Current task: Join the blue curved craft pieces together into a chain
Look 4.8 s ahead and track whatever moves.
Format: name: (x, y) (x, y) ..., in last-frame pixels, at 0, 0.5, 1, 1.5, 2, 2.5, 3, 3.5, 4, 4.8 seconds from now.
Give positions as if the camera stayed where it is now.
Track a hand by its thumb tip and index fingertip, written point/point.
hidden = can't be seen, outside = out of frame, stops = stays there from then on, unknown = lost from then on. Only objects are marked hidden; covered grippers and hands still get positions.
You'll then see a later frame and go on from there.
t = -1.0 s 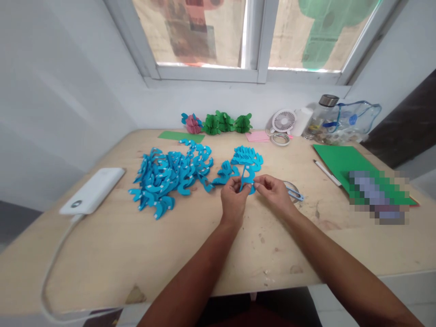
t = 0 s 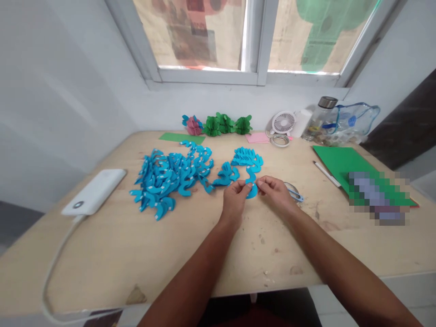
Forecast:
blue curved paper piece: (251, 185) (262, 198) (263, 198) (236, 179) hidden hidden hidden hidden hidden hidden
blue curved paper piece: (208, 186) (208, 186) (208, 186) (208, 186) (208, 186) (206, 187) (179, 191) hidden hidden hidden
small thread snips: (295, 194) (295, 194) (295, 194) (295, 194) (295, 194) (295, 194) (295, 194) (295, 194) (295, 194) (291, 185)
left hand: (253, 183)/(253, 188) (267, 195)/(263, 200) (267, 198)/(262, 204) (240, 178)/(240, 182) (193, 185)/(194, 175) (204, 190)/(208, 190) (164, 195)/(177, 188) (217, 189)/(222, 187) (235, 190)/(236, 192) (246, 191)/(249, 192)
right hand: (257, 182)/(256, 188) (259, 181)/(259, 184) (261, 179)/(260, 184) (269, 174)/(265, 172) (268, 176)/(265, 172) (267, 177)/(263, 173) (266, 179)/(262, 175) (270, 177)/(265, 174) (286, 177)/(282, 177) (282, 191)/(279, 183)

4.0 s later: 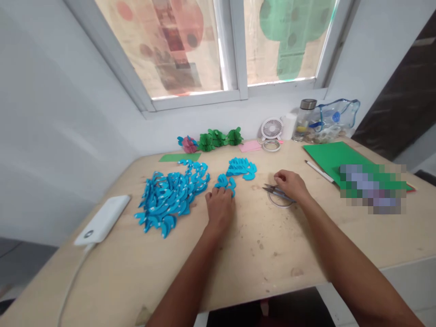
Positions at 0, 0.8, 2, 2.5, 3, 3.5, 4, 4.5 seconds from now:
small thread snips: (277, 192) (277, 186) (286, 166) (276, 169) (264, 169) (264, 169) (265, 170) (262, 172)
thin roll of white tape: (281, 196) (281, 196) (257, 179) (263, 182) (259, 186) (255, 184) stops
left hand: (231, 199)/(233, 201) (241, 198)/(244, 199) (258, 189)/(259, 192) (264, 193)/(263, 193) (266, 192)/(262, 181) (259, 190)/(260, 177) stops
right hand: (279, 179)/(275, 180) (277, 194)/(274, 186) (283, 165)/(283, 167) (272, 174)/(274, 175) (265, 179)/(270, 181) (267, 174)/(268, 176) (272, 169)/(266, 176) (269, 171)/(266, 183)

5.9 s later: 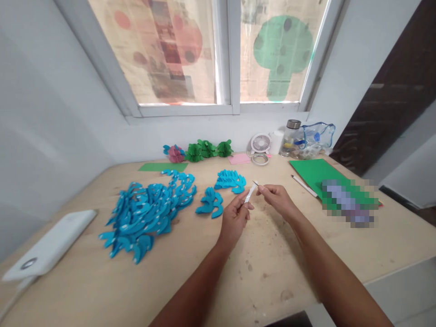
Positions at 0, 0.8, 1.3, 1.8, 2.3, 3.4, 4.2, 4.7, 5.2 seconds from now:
right hand: (259, 188)/(258, 198) (256, 190)/(255, 199) (257, 190)/(255, 198) (255, 191)/(258, 199) (255, 193)/(256, 201) stops

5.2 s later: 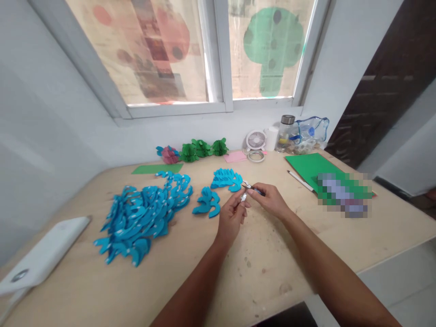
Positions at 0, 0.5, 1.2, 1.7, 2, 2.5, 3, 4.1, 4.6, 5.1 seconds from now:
small thread snips: (253, 188) (253, 188) (252, 189) (252, 190) (251, 189) (251, 190) (253, 188) (260, 184) (260, 185) (266, 180)
left hand: (246, 202)/(244, 188) (245, 202)/(243, 188) (244, 201)/(241, 187) (245, 202)/(243, 188) (246, 202)/(244, 189) (245, 201)/(243, 188) (245, 202)/(243, 188) (245, 205)/(248, 191) (248, 208)/(252, 194) (252, 209)/(258, 196)
right hand: (249, 192)/(252, 199) (249, 191)/(254, 199) (247, 193)/(251, 200) (247, 194)/(250, 200) (247, 194)/(250, 200) (247, 194)/(248, 199) (248, 191)/(251, 196) (255, 188)/(255, 192) (259, 188)/(258, 191) (266, 184)/(265, 185)

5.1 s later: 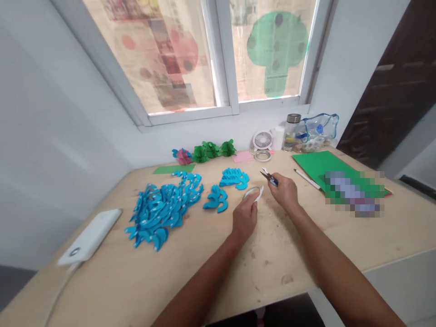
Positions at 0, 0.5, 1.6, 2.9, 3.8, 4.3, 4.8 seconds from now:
small thread snips: (270, 178) (269, 179) (240, 210) (240, 214) stops
left hand: (255, 205)/(262, 193) (270, 203)/(275, 203) (227, 203)/(230, 207) (227, 206)/(224, 199) (228, 207)/(223, 198) (228, 207)/(222, 197) (225, 205)/(218, 195)
right hand: (270, 182)/(269, 182) (268, 182)/(268, 182) (244, 212)/(244, 212) (244, 214)/(246, 214) stops

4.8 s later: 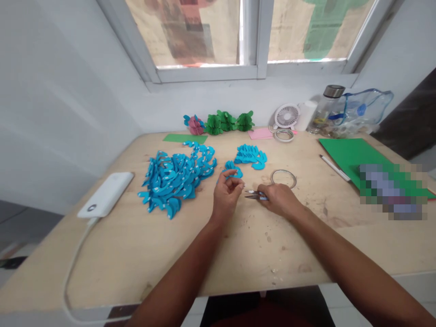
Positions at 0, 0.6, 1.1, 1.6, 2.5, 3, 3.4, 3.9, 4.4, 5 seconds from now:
left hand: (244, 184)/(236, 173) (246, 194)/(252, 177) (245, 194)/(253, 178) (246, 195)/(254, 179) (245, 196)/(255, 179) (244, 195)/(252, 175) (243, 191)/(246, 172) (247, 191)/(251, 189) (249, 191)/(251, 191) (248, 192)/(251, 193)

